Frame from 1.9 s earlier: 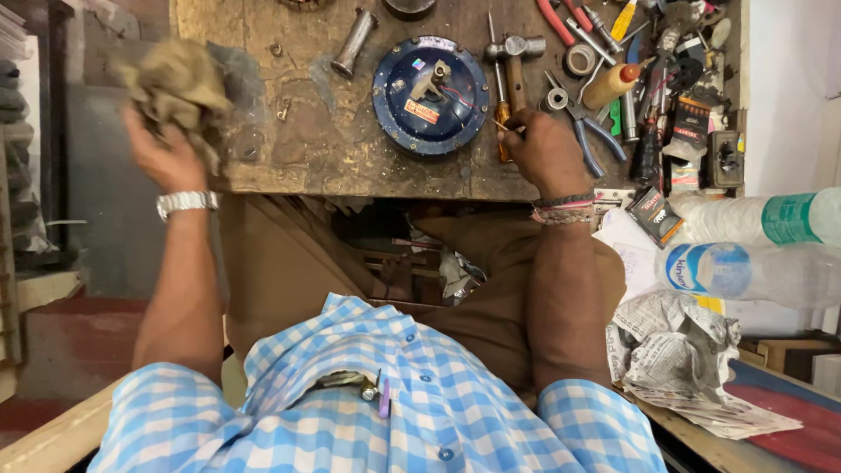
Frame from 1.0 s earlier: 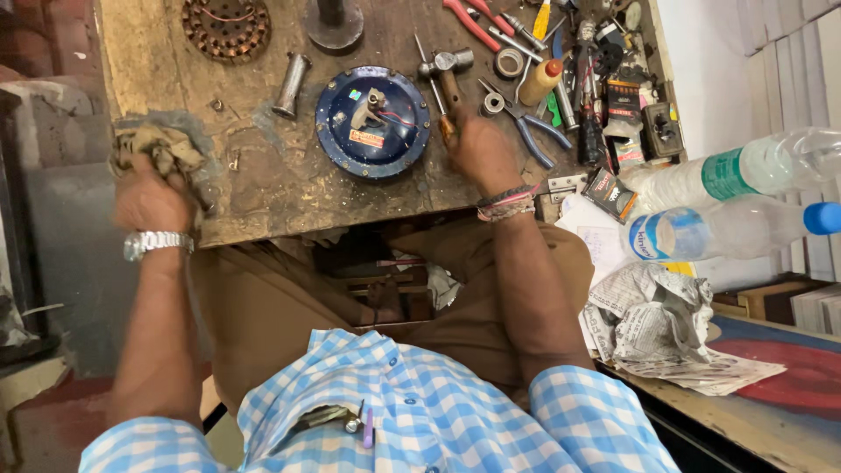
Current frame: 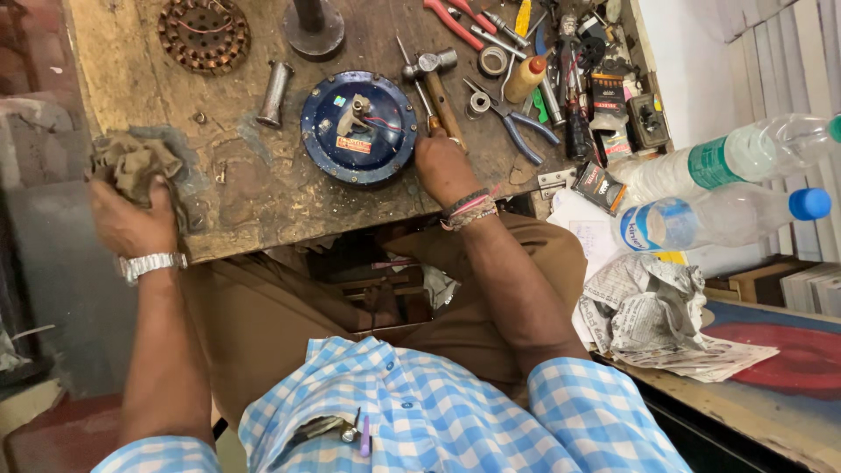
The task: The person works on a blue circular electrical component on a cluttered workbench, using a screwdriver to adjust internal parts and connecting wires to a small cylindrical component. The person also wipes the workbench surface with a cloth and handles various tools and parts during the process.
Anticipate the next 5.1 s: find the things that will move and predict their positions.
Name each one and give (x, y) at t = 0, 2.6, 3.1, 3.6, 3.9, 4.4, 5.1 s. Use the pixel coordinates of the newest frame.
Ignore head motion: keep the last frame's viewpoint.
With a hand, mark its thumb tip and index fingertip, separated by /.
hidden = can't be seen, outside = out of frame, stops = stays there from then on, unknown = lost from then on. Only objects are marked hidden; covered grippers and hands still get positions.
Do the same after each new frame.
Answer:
right hand: (427, 153)/(425, 152) (408, 185)/(413, 169) (412, 180)/(411, 166) (418, 174)/(408, 164) (406, 185)/(405, 163) (413, 181)/(409, 161) (412, 187)/(408, 161)

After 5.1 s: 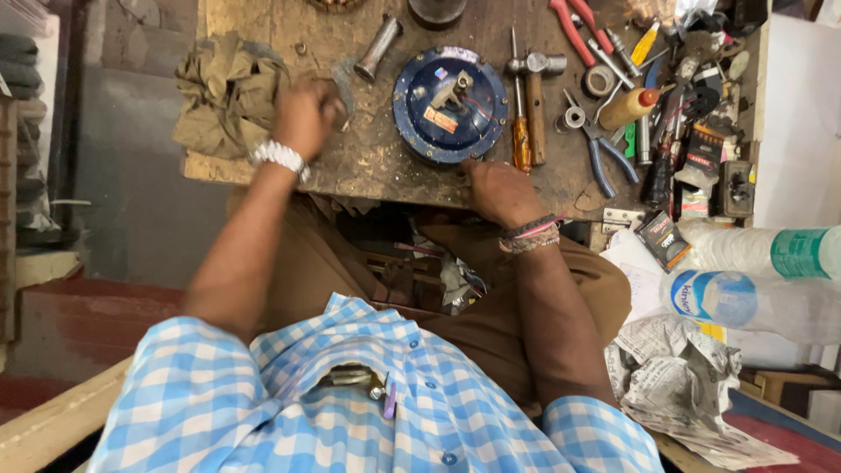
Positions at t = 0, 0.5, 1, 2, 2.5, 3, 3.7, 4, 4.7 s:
small cylindrical metal part: hidden hidden (331, 115) (334, 113) (336, 113) (332, 113) (417, 147) (409, 152) (398, 163)
left hand: (336, 102)/(332, 90) (335, 94)/(330, 83) (330, 130)/(324, 115) (329, 96)/(330, 86) (344, 135)/(337, 133) (327, 127)/(324, 114) (405, 156)/(409, 141) (394, 135)/(396, 168) (395, 159)/(392, 163)
right hand: (462, 193)/(466, 167) (460, 196)/(464, 174) (459, 196)/(461, 170) (462, 195)/(465, 175) (458, 199)/(460, 178) (461, 193)/(461, 174) (424, 149)/(417, 144) (419, 156)/(418, 146) (406, 173)/(405, 159)

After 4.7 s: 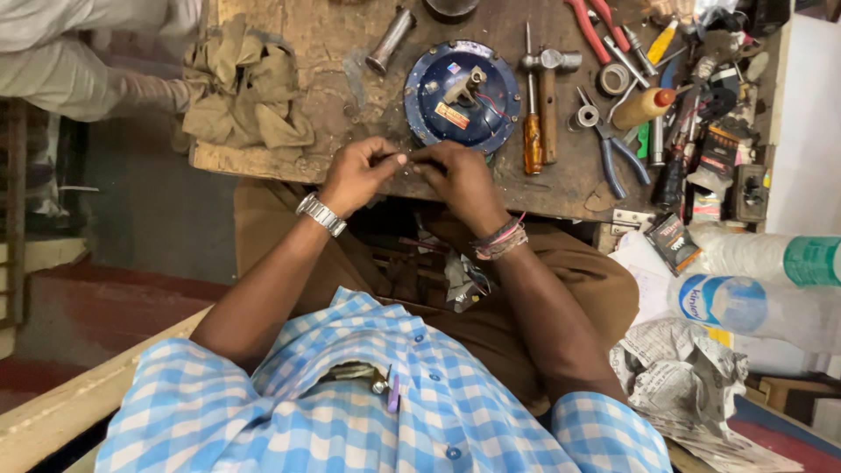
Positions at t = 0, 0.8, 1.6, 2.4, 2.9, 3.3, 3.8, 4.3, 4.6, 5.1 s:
small cylindrical metal part: (409, 160) hidden (437, 123) (447, 110) (449, 115) (451, 119) (454, 124) (455, 144) (458, 139) (464, 131)
left hand: (404, 156)/(401, 160) (349, 133)/(354, 118) (430, 118)/(431, 122) (435, 106)/(435, 109) (432, 107)/(432, 113) (436, 114)/(438, 118) (445, 120)/(446, 124) (444, 147)/(451, 134) (437, 132)/(442, 127) (454, 140)/(456, 128)
right hand: (416, 170)/(415, 155) (429, 159)/(425, 145) (445, 131)/(443, 122) (464, 120)/(456, 119) (472, 121)/(475, 104) (467, 133)/(466, 115) (459, 139)/(463, 121) (454, 152)/(455, 131) (483, 136)/(484, 117) (476, 127)/(480, 114)

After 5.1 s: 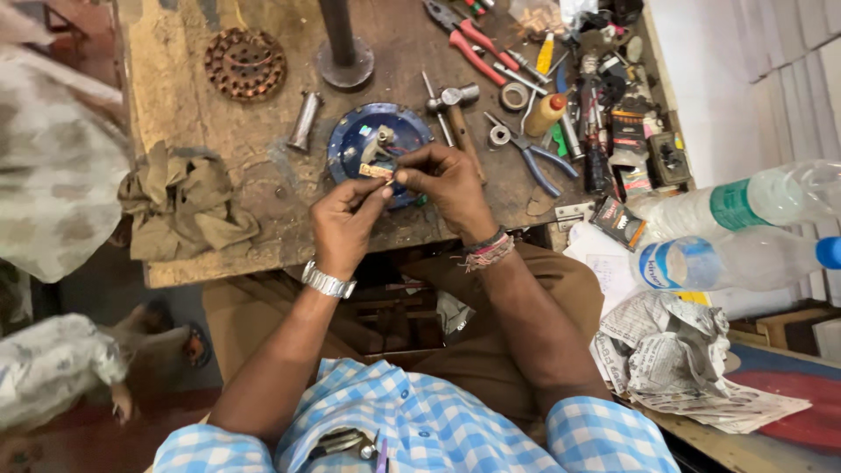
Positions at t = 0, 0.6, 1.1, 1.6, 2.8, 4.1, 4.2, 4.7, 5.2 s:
blue circular motor housing: (380, 152) (380, 152) (380, 152) (380, 152) (380, 152) (387, 157) (386, 157) (378, 156) (456, 213)
orange-handled screwdriver: (445, 131) (445, 131) (445, 131) (445, 131) (445, 131) (445, 131) (445, 131) (446, 113) hidden
small cylindrical metal part: (392, 181) (385, 191) (378, 184) (388, 196) (369, 202) hidden hidden hidden hidden
left hand: (384, 192)/(383, 181) (376, 200)/(373, 189) (370, 195)/(370, 183) (376, 204)/(374, 193) (360, 211)/(360, 200) (403, 138)/(378, 130) (402, 139)/(377, 136) (388, 140)/(354, 142) (471, 175)/(435, 152)
right hand: (402, 175)/(401, 162) (395, 183)/(396, 186) (394, 181)/(393, 182) (393, 177)/(404, 204) (374, 191)/(392, 212) (440, 181)/(454, 164) (437, 183)/(454, 168) (445, 123)/(443, 131) (413, 203)/(389, 199)

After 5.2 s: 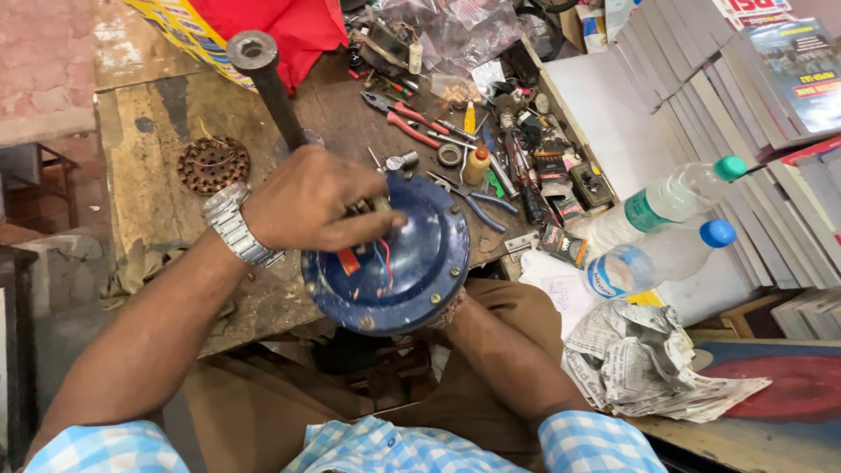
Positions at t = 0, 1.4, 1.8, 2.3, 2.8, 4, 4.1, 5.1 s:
blue circular motor housing: (386, 252) (353, 219) (333, 211) (299, 219) (297, 215) (323, 206) (328, 210) (392, 246)
ball-peen hammer with wooden handle: (403, 167) (403, 167) (404, 163) (378, 177) (387, 164) (401, 167) (396, 177) (396, 177)
left hand: (397, 221)/(367, 207) (367, 182)/(336, 180) (340, 172)/(302, 181) (297, 183)/(269, 192) (290, 177)/(265, 186) (324, 169)/(296, 167) (326, 170)/(300, 171) (405, 170)/(375, 167)
right hand: (368, 257)/(348, 258) (377, 217)/(379, 198) (384, 208)/(391, 185) (372, 213)/(370, 193) (391, 173)/(403, 156) (396, 190)/(392, 177) (372, 193)/(366, 174) (368, 263)/(360, 260)

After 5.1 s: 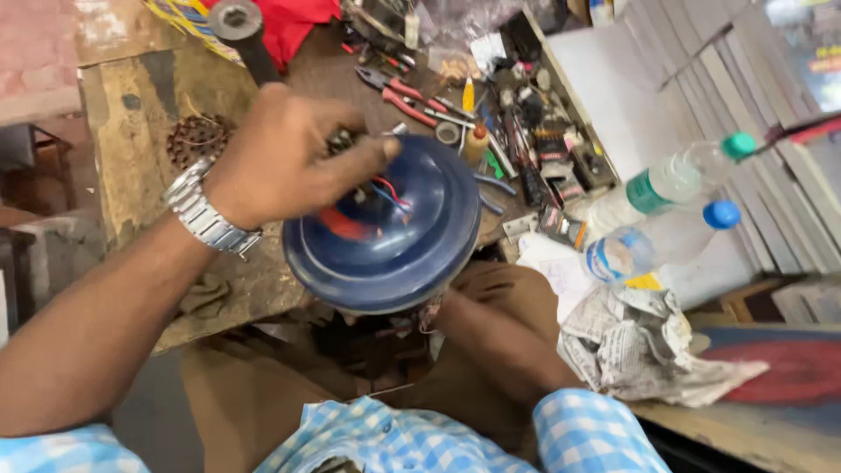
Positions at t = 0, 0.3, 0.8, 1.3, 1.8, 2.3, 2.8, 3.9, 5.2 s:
olive-brown cloth rag: (204, 296) (204, 296) (204, 296) (204, 296) (204, 296) (204, 296) (204, 296) (204, 296) (333, 204)
blue circular motor housing: (381, 221) (343, 201) (300, 185) (293, 213) (317, 219) (329, 215) (332, 217) (326, 214) hidden
small green-handled screwdriver: hidden hidden hidden (387, 174) (389, 185) (393, 197) (401, 203) stops
orange-handled screwdriver: (357, 168) (357, 168) (357, 168) (357, 168) (357, 168) (357, 168) (357, 168) (394, 188) (419, 201)
left hand: (395, 141)/(365, 139) (360, 147)/(332, 142) (307, 142)/(279, 138) (303, 187)/(273, 188) (330, 207)/(304, 207) (342, 207)/(317, 204) (341, 213)/(327, 200) (303, 213)/(289, 162) (343, 239)/(342, 219)
right hand: (364, 243)/(356, 240) (357, 268)/(352, 268) (331, 204)/(332, 196) (388, 203)/(384, 199) (402, 214)/(399, 213) (403, 222)/(403, 224) (416, 185)/(408, 176) (415, 201)/(416, 186) (332, 238)/(337, 213)

